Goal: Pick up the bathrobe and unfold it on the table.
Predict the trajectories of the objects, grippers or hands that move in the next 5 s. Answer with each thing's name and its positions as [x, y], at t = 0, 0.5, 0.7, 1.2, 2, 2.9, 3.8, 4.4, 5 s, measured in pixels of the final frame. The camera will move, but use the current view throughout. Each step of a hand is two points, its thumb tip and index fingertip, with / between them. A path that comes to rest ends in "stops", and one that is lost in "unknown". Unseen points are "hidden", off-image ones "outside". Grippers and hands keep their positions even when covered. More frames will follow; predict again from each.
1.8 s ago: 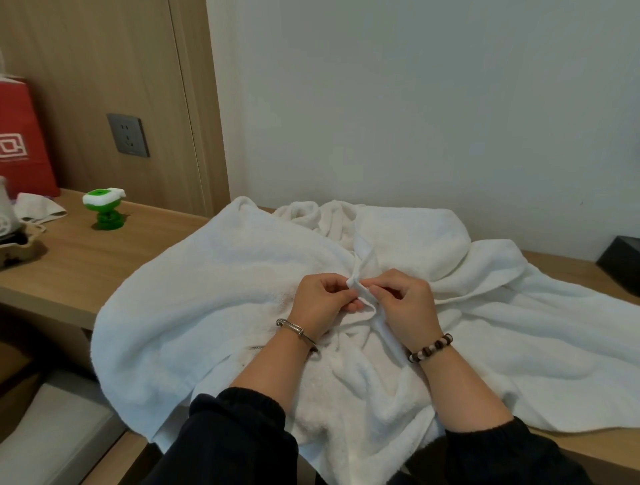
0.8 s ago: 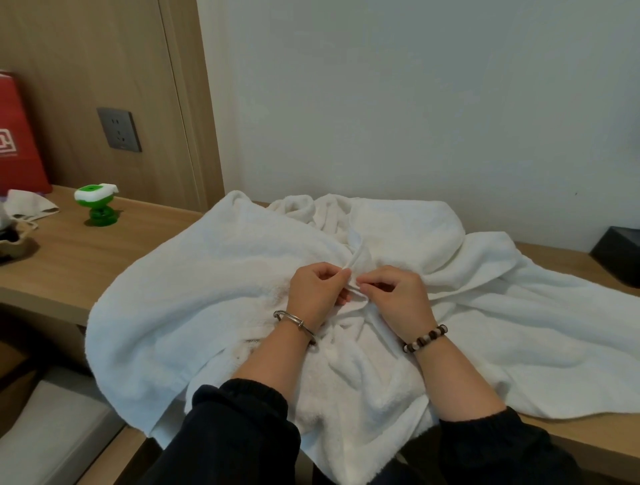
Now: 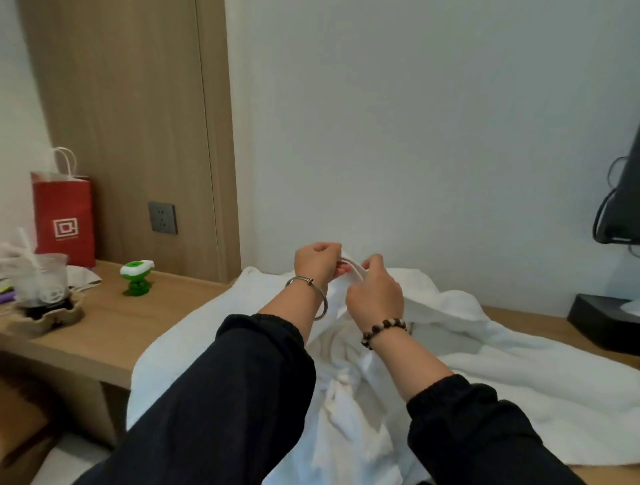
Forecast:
white terry bathrobe: [355, 375] [353, 362] [346, 366] [302, 274] [271, 322] [271, 365] [297, 340] [314, 298] [285, 298]
left hand: [337, 253]/[343, 249] [302, 212]/[306, 202] [280, 212]/[275, 208] [231, 147]/[229, 142] [183, 221]/[189, 219] [222, 219]/[229, 233] [231, 250]/[233, 259] [232, 223]/[235, 232] [206, 199]/[209, 206]
right hand: [364, 286]/[362, 272] [354, 272]/[355, 253] [353, 284]/[349, 274] [356, 113]/[342, 114] [270, 216]/[277, 234] [267, 264]/[282, 278] [312, 276]/[311, 264] [294, 284]/[319, 266] [281, 291]/[307, 271]

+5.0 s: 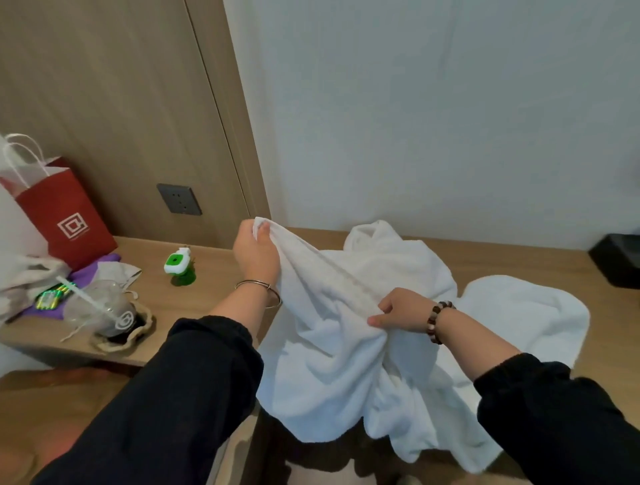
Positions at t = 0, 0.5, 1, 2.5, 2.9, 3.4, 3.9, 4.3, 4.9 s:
white terry bathrobe: [385, 345] [379, 288] outside [369, 298] [370, 300] [377, 297] [376, 298] [382, 298] [390, 299]
left hand: [259, 223]/[265, 230] [237, 151]/[246, 161] unknown
right hand: [367, 321]/[397, 310] [416, 161]/[428, 175] unknown

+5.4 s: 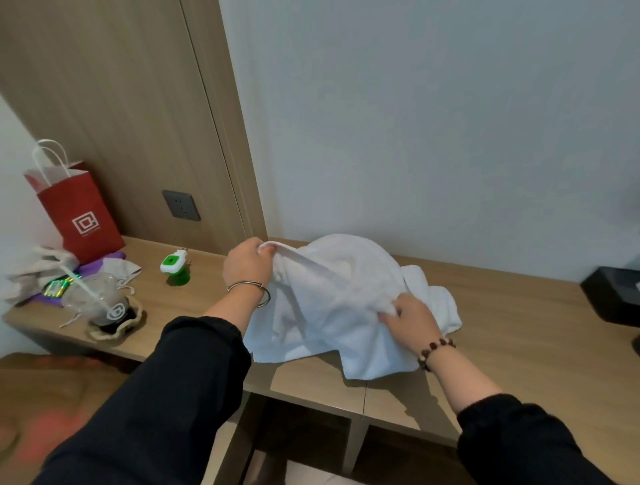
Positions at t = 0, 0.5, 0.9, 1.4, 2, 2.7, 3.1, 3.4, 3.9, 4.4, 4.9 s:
white terry bathrobe: [340, 305] [334, 274] [323, 295] [337, 289] [341, 295] [328, 300] [326, 296] [321, 299] [320, 298] [313, 286] [323, 306]
left hand: [267, 242]/[265, 255] [280, 198]/[272, 204] [236, 248]/[232, 255] [333, 318]/[337, 278] [340, 303]/[329, 292] [299, 288]/[281, 282] [298, 298]/[288, 291] [273, 292]/[256, 295] [243, 276]/[243, 288] [242, 255]/[246, 266] [259, 277]/[279, 268]
right hand: [379, 308]/[395, 320] [374, 203]/[383, 217] [373, 246]/[389, 256] [348, 290]/[371, 293] [356, 313]/[387, 302] [372, 330]/[385, 318] [417, 254]/[413, 262] [364, 281]/[369, 286] [381, 314]/[399, 304] [335, 210]/[332, 230] [419, 244]/[414, 254]

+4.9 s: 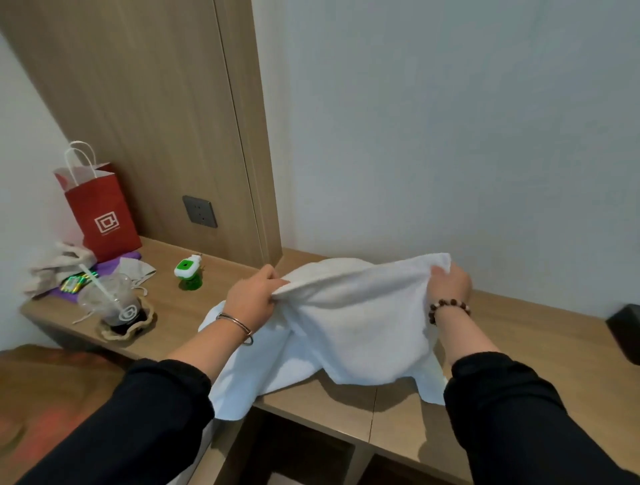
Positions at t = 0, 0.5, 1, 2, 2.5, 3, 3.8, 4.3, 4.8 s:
white terry bathrobe: [335, 325] [328, 334] [329, 332] [325, 330] [316, 326] [311, 326] [313, 332] [328, 326] [336, 334]
left hand: [272, 291]/[292, 283] [262, 339]/[295, 334] [300, 391]/[309, 352] [357, 314]/[353, 320] [357, 329]/[378, 323] [360, 330]/[375, 331] [356, 351]/[356, 358] [347, 365]/[326, 360] [325, 320]/[315, 326]
right hand: [438, 269]/[432, 278] [385, 318]/[390, 317] [396, 343]/[388, 337] [392, 317]/[407, 336] [383, 318]/[386, 315] [379, 314]/[384, 317] [393, 305]/[391, 301] [429, 275]/[430, 303] [338, 325]/[355, 333]

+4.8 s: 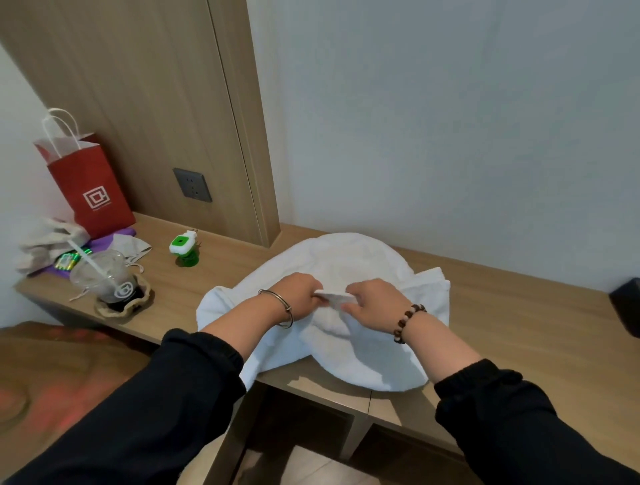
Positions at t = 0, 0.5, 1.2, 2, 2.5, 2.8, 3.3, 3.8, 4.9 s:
white terry bathrobe: [335, 310] [323, 304] outside outside [373, 24] hidden [0, 345] [236, 467] [399, 298]
left hand: [325, 296]/[314, 302] [256, 275]/[245, 281] outside outside outside unknown
right hand: [338, 301]/[355, 309] [390, 234]/[392, 248] unknown

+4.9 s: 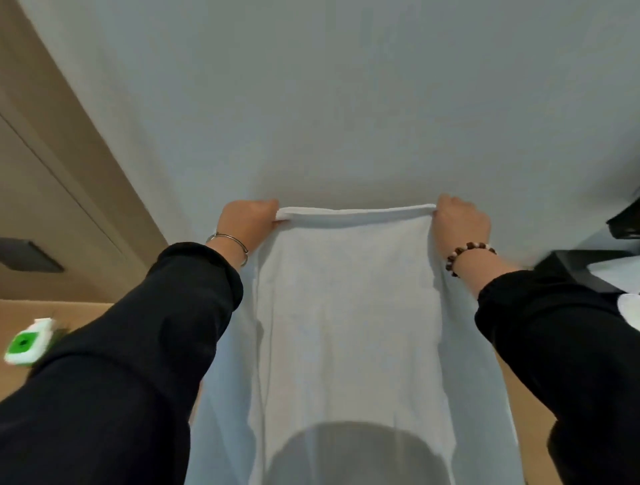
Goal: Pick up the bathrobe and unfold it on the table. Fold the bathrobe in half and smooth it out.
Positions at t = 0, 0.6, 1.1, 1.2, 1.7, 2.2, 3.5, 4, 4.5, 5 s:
white terry bathrobe: [352, 350] [351, 351] [366, 378] [352, 377] [351, 382] [356, 373] [392, 379] [408, 385] [410, 383] [425, 385]
left hand: [285, 219]/[265, 216] [344, 308]/[346, 284] [362, 320]/[364, 297] [384, 329]/[382, 309] [407, 352]/[414, 325] [410, 352]/[414, 324] [476, 410]/[479, 379] [478, 412]/[474, 375] [470, 407]/[475, 377] [515, 443]/[504, 400]
right hand: [452, 212]/[449, 208] [379, 309]/[379, 287] [409, 309]/[407, 292] [439, 317]/[436, 303] [468, 311]/[476, 318] [480, 274]/[490, 278] [566, 446]/[570, 482] outside outside outside

